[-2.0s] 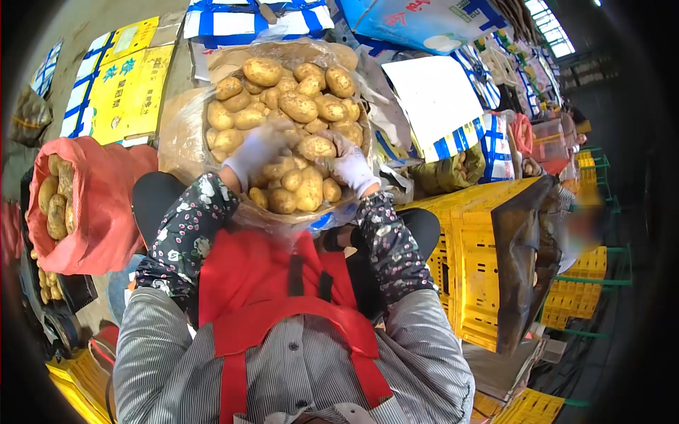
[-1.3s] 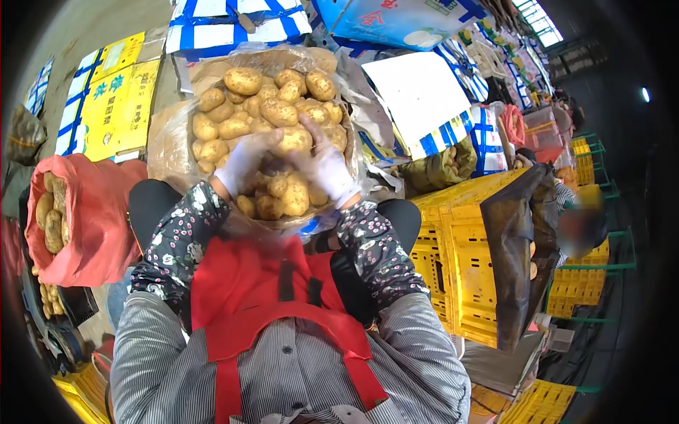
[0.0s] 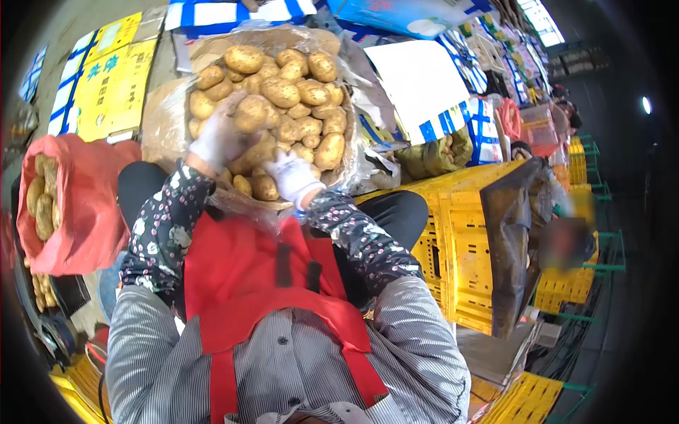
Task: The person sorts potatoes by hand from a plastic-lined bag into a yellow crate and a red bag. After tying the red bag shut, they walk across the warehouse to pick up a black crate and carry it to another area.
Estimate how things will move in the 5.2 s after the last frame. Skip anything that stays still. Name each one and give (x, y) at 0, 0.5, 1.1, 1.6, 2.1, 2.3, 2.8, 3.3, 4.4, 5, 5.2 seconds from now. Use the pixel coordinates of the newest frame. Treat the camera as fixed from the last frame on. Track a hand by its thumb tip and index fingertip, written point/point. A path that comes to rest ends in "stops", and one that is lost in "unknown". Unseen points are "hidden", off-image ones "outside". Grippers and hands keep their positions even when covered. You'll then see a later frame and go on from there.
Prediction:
large brown potato: (251, 113) (245, 116) (269, 126) (498, 346) (503, 340) (503, 339) (481, 348) (485, 344) (452, 204) (53, 182) (53, 182)
pair of small round potatoes: hidden (386, 127) (309, 138) (498, 379) (505, 328) hidden hidden hidden hidden hidden hidden
left hand: (255, 126)/(253, 97) (240, 99)/(257, 97) (272, 126)/(280, 114) (268, 126)/(275, 125) (233, 120)/(237, 124) (226, 122)/(232, 130) (235, 120)/(244, 126) (238, 122)/(246, 125) (59, 196)/(50, 170) (19, 236)/(24, 228) unknown
right hand: (280, 172)/(270, 163) (401, 119)/(378, 113) (322, 138)/(315, 118) (503, 386)/(522, 361) (511, 339)/(510, 345) (508, 347)/(508, 342) (486, 370)/(492, 352) (487, 351)/(487, 349) (451, 268)/(476, 187) (26, 159)/(36, 130) (63, 123)/(74, 134)

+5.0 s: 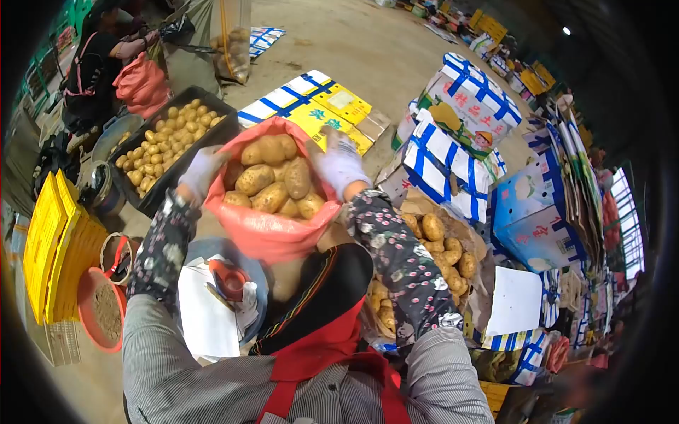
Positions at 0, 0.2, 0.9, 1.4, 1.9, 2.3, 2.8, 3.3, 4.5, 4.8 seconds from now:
red woven bag of potatoes: (271, 193) (271, 193) (283, 189) (301, 200) stops
left hand: (228, 151)/(234, 153) (222, 145)/(233, 144) (202, 168)/(205, 166) (263, 188)/(272, 172) (453, 249)/(454, 246) (455, 269)/(459, 251) (448, 270)/(448, 268) (448, 271)/(448, 269) (456, 277)/(458, 272) (454, 267)/(457, 257)
right hand: (309, 144)/(323, 136) (339, 160)/(331, 171) (342, 182)/(339, 187) (437, 265)/(436, 260) (455, 252)/(459, 251) (472, 263)/(471, 257) (466, 286)/(469, 283) (465, 285)/(464, 285) (463, 289)/(464, 278) (468, 282)/(470, 272)

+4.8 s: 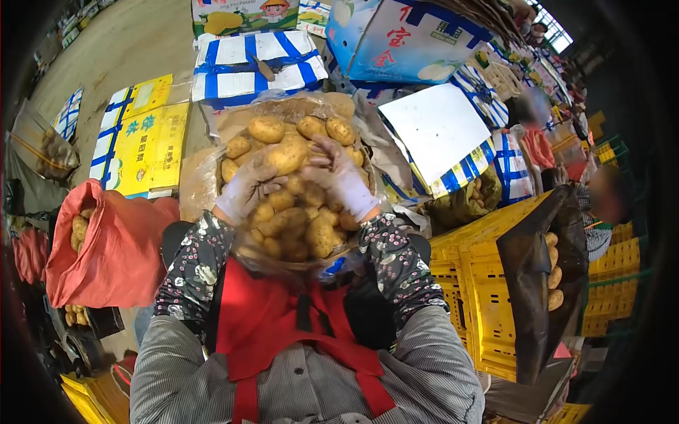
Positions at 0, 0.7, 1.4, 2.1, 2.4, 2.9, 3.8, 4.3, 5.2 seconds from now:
oblong yellow potato: (285, 158) (282, 168) (290, 169) (300, 179) (306, 178) (508, 240) hidden hidden hidden
large oval yellow potato: hidden hidden hidden hidden hidden hidden (301, 158) (301, 158) (302, 177)
left hand: (273, 166)/(280, 148) (286, 181)/(296, 172) (284, 181)/(294, 162) (281, 179)/(291, 171) (282, 175)/(297, 175) (265, 154)/(287, 154) (230, 149)/(249, 150) (251, 138)/(265, 143) (293, 192)/(301, 164)
right hand: (314, 164)/(313, 150) (302, 178)/(302, 161) (306, 168)/(308, 143) (321, 157)/(314, 150) (297, 185)/(301, 153) (525, 223)/(515, 208) (366, 178)/(372, 158) (327, 166)/(323, 144) (308, 180)/(313, 165)

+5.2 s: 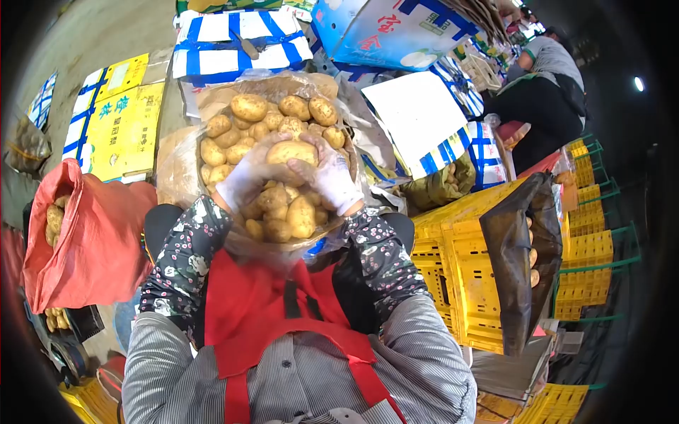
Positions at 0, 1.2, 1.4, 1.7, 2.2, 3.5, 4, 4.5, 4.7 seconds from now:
red woven bag of potatoes: (85, 240) (85, 240) (85, 240) (85, 240) (85, 240) (77, 254) (54, 266) stops
large oval yellow potato: (292, 154) (283, 152) (288, 154) (289, 163) (544, 229) hidden hidden hidden hidden
left hand: (288, 167)/(294, 140) (272, 138)/(284, 144) (277, 145)/(282, 151) (277, 148)/(285, 156) (276, 148)/(280, 138) (40, 299)/(37, 285) unknown
right hand: (302, 156)/(305, 141) (301, 156)/(305, 136) (294, 157)/(301, 131) (309, 153)/(310, 142) (539, 242)/(557, 234) (83, 143)/(82, 159) (47, 60)/(49, 58) (51, 144)/(52, 141) (49, 141)/(46, 139)

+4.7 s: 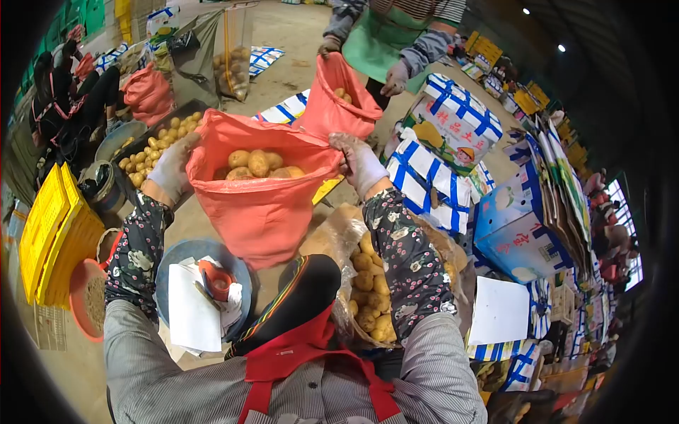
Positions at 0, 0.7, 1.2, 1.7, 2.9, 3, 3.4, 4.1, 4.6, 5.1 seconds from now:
red woven bag of potatoes: (262, 184) (259, 188) (258, 188) (253, 198) (259, 154) (254, 160) (255, 169) (250, 160) (258, 167) (251, 160)
left hand: (202, 150)/(209, 139) (203, 164)/(199, 139) (191, 152)/(195, 143) (225, 165)/(218, 148) (197, 148)/(202, 158) (196, 150)/(200, 158) (194, 150)/(198, 158) (180, 152)/(185, 152) (193, 156)/(197, 159) (189, 151)/(193, 153)
right hand: (336, 140)/(335, 137) (328, 158)/(322, 152) (380, 161)/(369, 165) (433, 280)/(425, 278) (332, 154)/(348, 149) (311, 154)/(333, 155) (317, 165)/(322, 167) (320, 151)/(320, 158) (318, 158)/(317, 172) (315, 143)/(309, 155)

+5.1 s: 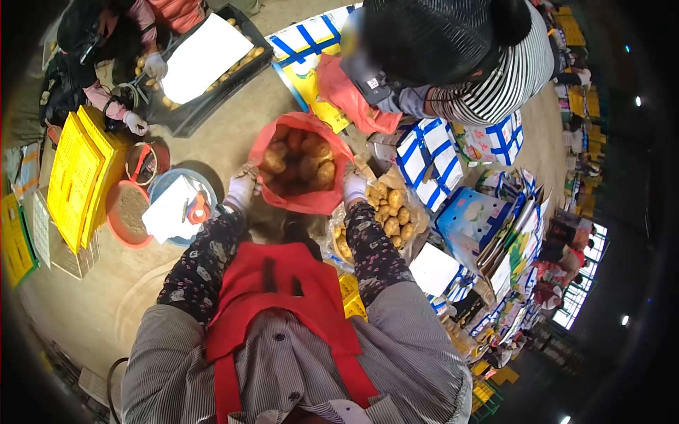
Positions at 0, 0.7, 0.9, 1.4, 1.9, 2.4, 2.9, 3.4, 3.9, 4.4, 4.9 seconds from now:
left hand: (254, 166)/(256, 165) (257, 167)/(261, 164) (254, 167)/(260, 164) (251, 160)/(250, 168) (254, 163)/(257, 164) (247, 167)/(248, 164) (224, 162)/(229, 160) (232, 165)/(232, 161) (237, 158)/(232, 158) (246, 153)/(247, 154) (239, 150)/(242, 150)
right hand: (349, 162)/(342, 168) (345, 169)/(343, 169) (336, 167)/(338, 168) (345, 165)/(341, 167) (341, 167)/(341, 170) (341, 165)/(338, 163) (356, 163)/(356, 161) (350, 169)/(351, 165) (335, 182)/(348, 178) (332, 183)/(331, 191) (347, 178)/(343, 185)

